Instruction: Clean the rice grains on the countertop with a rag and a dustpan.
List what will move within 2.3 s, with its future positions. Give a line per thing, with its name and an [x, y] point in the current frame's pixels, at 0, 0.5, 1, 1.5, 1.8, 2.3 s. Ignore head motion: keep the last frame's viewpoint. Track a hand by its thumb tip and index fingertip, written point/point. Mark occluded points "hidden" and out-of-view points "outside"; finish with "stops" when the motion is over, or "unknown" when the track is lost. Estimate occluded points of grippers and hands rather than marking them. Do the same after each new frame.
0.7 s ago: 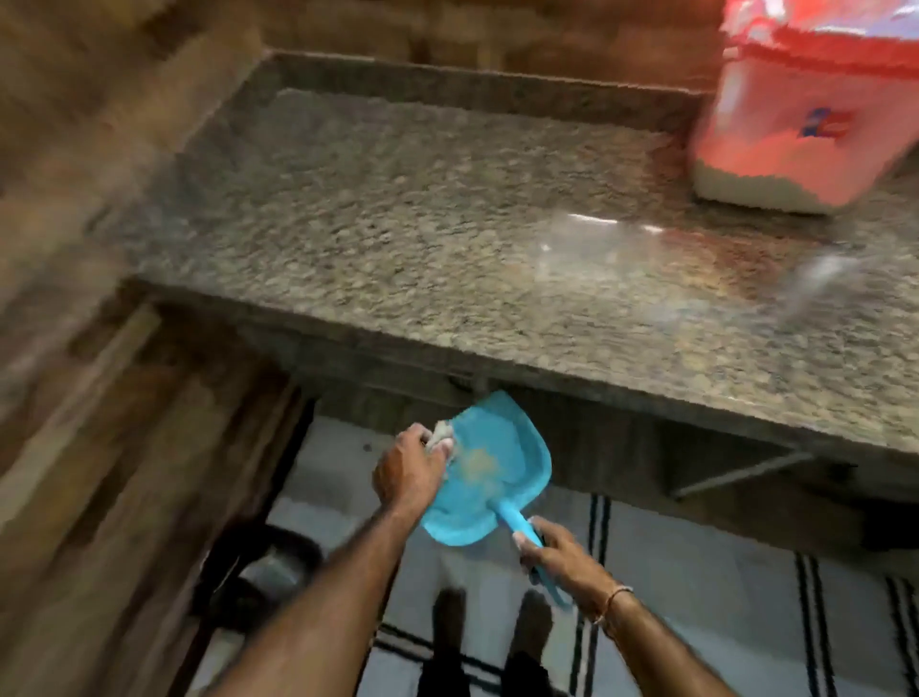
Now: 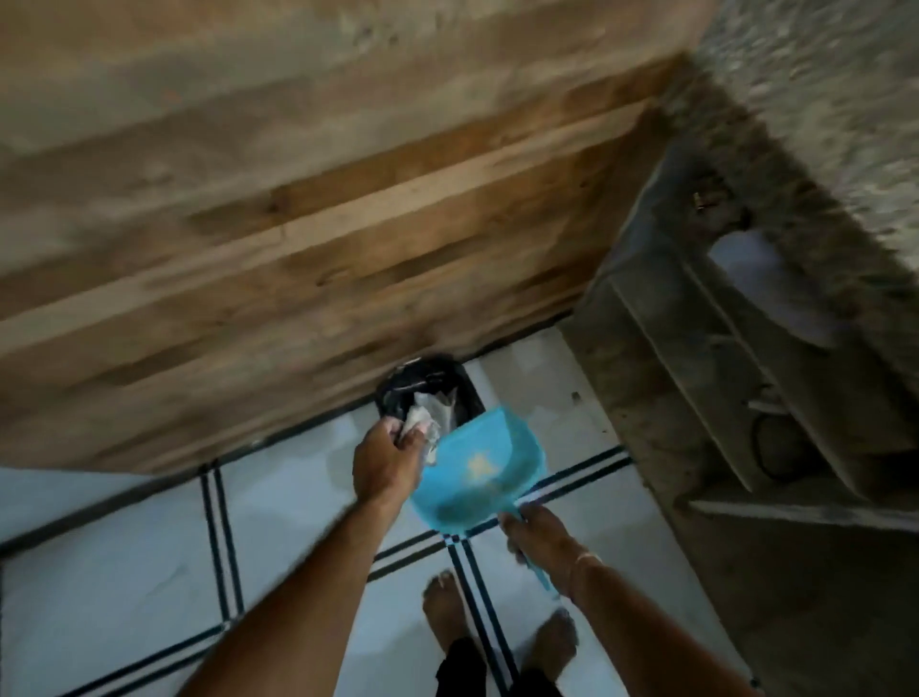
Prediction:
blue plastic dustpan: [480, 471] [437, 445] [425, 402] [430, 406] [430, 407] [411, 372]
crumpled whitish rag: [421, 428] [396, 415] [403, 407] [414, 422] [416, 426] [462, 413]
left hand: [421, 426]/[405, 448] [395, 412]/[390, 422] [400, 402]/[396, 410] [410, 418]/[407, 427] [413, 418]/[411, 429] [470, 369]/[475, 397]
right hand: [504, 520]/[506, 528] [447, 453]/[444, 457] [440, 449]/[438, 451] [451, 460]/[457, 459] [455, 460]/[466, 448] [477, 387]/[479, 373]

